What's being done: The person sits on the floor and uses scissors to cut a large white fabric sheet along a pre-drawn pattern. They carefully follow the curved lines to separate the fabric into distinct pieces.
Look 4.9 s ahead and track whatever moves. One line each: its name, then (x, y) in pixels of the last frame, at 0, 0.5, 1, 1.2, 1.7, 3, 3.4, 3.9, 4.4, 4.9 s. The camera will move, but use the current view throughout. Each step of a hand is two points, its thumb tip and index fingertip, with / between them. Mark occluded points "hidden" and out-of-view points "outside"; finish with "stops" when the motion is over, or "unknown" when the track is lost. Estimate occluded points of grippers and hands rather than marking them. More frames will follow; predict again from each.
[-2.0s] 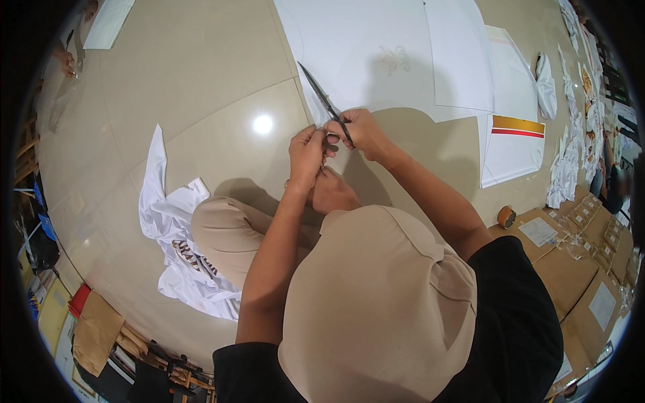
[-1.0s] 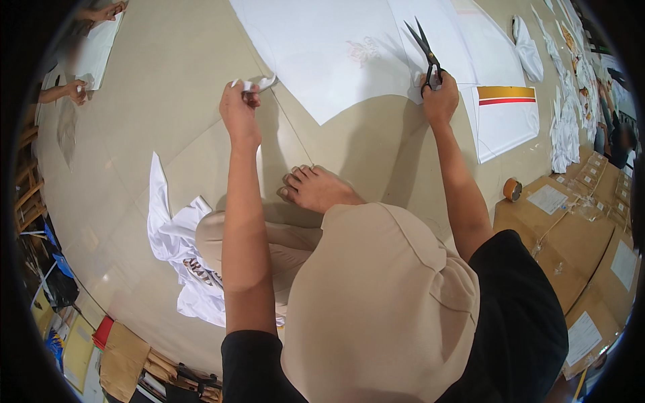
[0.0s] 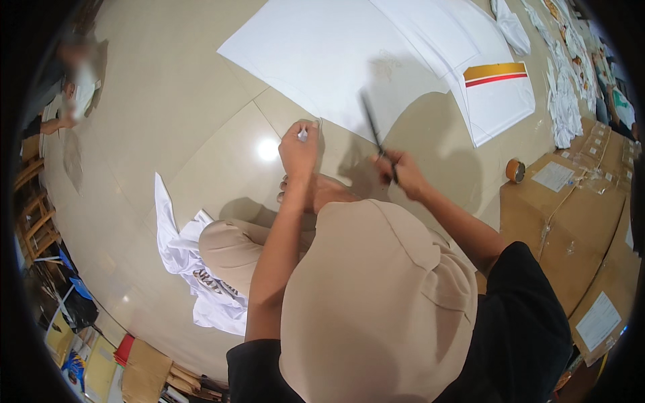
black scissors: (378, 143) (344, 156) (337, 152) (333, 150) (332, 151) (331, 150) (333, 148) (332, 143) stops
left hand: (316, 126)/(309, 129) (319, 125)/(310, 127) (310, 118)/(312, 124) stops
right hand: (373, 156)/(381, 167) (341, 177)/(347, 187) (332, 169)/(339, 183) (327, 166)/(335, 180) (325, 168)/(336, 180) (326, 168)/(335, 177) (332, 169)/(338, 177) (328, 162)/(337, 171) stops

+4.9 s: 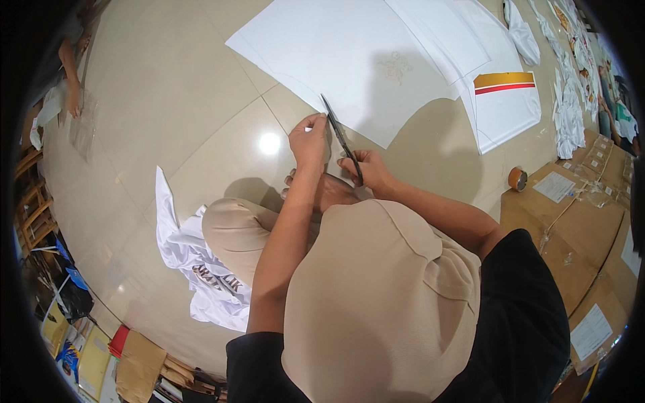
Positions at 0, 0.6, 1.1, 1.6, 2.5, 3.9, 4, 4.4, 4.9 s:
black scissors: (342, 140) (342, 141) (343, 140) (343, 137) (351, 136) (350, 122) (349, 122) (346, 117) (346, 115)
right hand: (339, 161)/(346, 168) (339, 163)/(346, 170) (343, 161)/(350, 169) (342, 158)/(351, 165) (354, 158)/(365, 165) (355, 145)/(366, 149) (355, 145)/(367, 149) (352, 139)/(364, 144) (352, 137)/(364, 141)

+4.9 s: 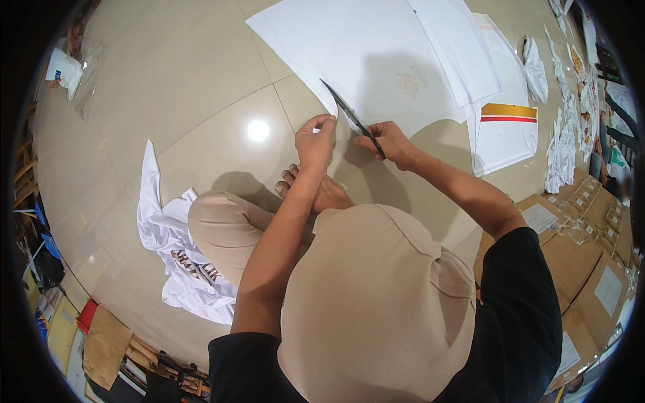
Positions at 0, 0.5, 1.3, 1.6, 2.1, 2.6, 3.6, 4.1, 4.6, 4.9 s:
black scissors: (354, 118) (354, 115) (350, 107) (351, 106) (347, 97) (348, 95) (346, 88) (347, 82) (348, 78) (346, 76)
right hand: (356, 141)/(366, 147) (356, 137)/(369, 143) (354, 130)/(367, 135) (355, 128)/(369, 133) (352, 119)/(366, 124) (356, 118)/(370, 121) (354, 109)/(370, 109) (360, 104)/(375, 103) (359, 97)/(379, 94) (358, 95)/(377, 92)

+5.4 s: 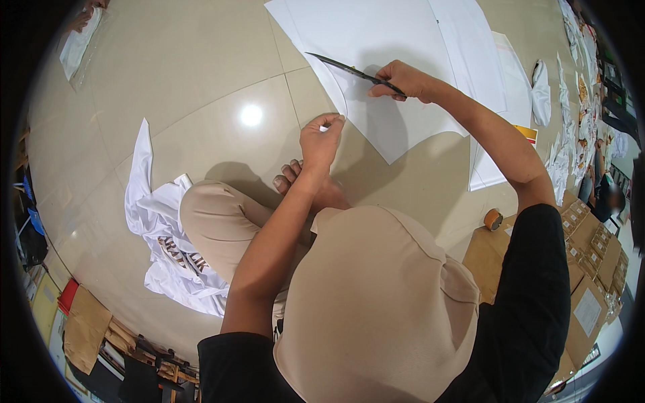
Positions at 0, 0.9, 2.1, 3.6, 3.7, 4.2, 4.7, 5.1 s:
black scissors: (360, 74) (361, 71) (320, 94) (318, 83) stops
small white fabric scrap: (324, 128) (313, 123) (284, 92) stops
long white fabric strip: (328, 84) (320, 81) (302, 65) (302, 62) stops
left hand: (341, 118)/(340, 118) (323, 112)/(325, 111) (301, 79)/(298, 81) stops
right hand: (371, 95)/(385, 95) (373, 92)/(387, 91) (311, 113)/(325, 123) (311, 102)/(323, 111) stops

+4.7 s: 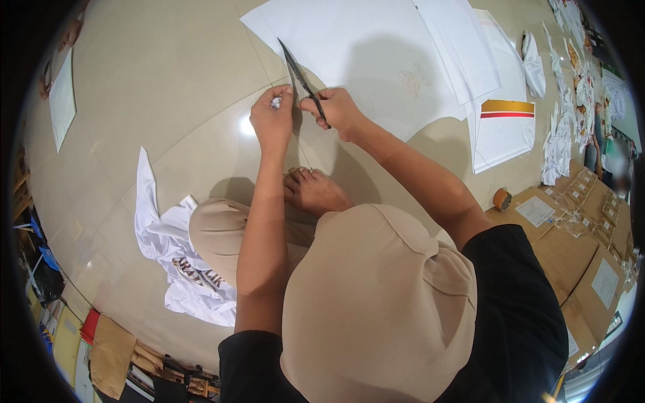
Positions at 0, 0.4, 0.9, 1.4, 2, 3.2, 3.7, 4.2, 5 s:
black scissors: (304, 85) (304, 84) (300, 74) (299, 74) (295, 65) (289, 56) (289, 54) (284, 45) (283, 45)
long white fabric strip: (286, 66) (285, 66) (284, 63) (284, 62) (282, 58) (276, 52) stops
right hand: (299, 105)/(315, 111) (300, 105)/(317, 111) (292, 92)/(311, 98) (290, 91)/(306, 97) (289, 84)/(303, 90) (283, 75)/(298, 79) (284, 73)/(298, 78) (278, 63)/(292, 70) (276, 63)/(291, 69)

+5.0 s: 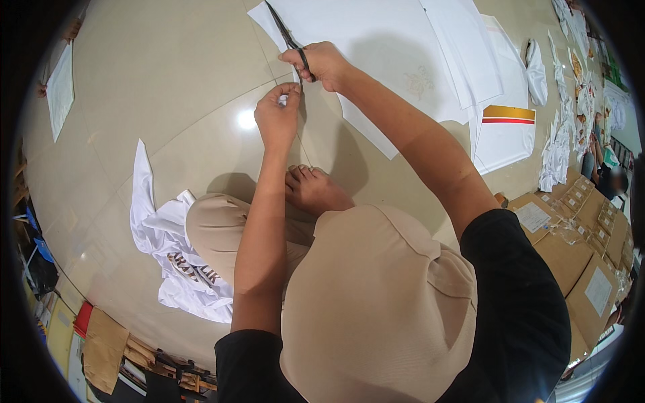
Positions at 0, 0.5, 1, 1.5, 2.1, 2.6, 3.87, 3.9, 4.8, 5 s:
black scissors: (288, 40) (288, 33) (287, 32) (340, 87) (459, 163) (597, 184) (392, 146) (393, 147) (418, 159) (418, 159)
large white fabric sheet: (381, 56) (381, 56) (381, 56) (381, 56) (404, 39) (360, 26) (315, 76) (315, 83) (573, 79) (544, 77)
long white fabric strip: (279, 43) (278, 38) (277, 39) (317, 96) (405, 157) (591, 225) hidden hidden hidden hidden
left hand: (297, 88)/(294, 91) (296, 89)/(293, 91) (293, 90)/(291, 91) (325, 117)/(324, 114) (364, 121)/(365, 108) (234, 74)/(232, 67) (276, 86)/(286, 64) (285, 92)/(297, 68) (337, 130)/(336, 112) (324, 125)/(324, 109)
right hand: (280, 59)/(295, 65) (280, 52)/(295, 59) (280, 52)/(297, 59) (332, 113)/(332, 125) (456, 177)/(450, 177) (583, 185)/(582, 190) (390, 184)/(398, 178) (389, 185)/(398, 176) (578, 96)/(588, 109) (508, 102)/(515, 109)

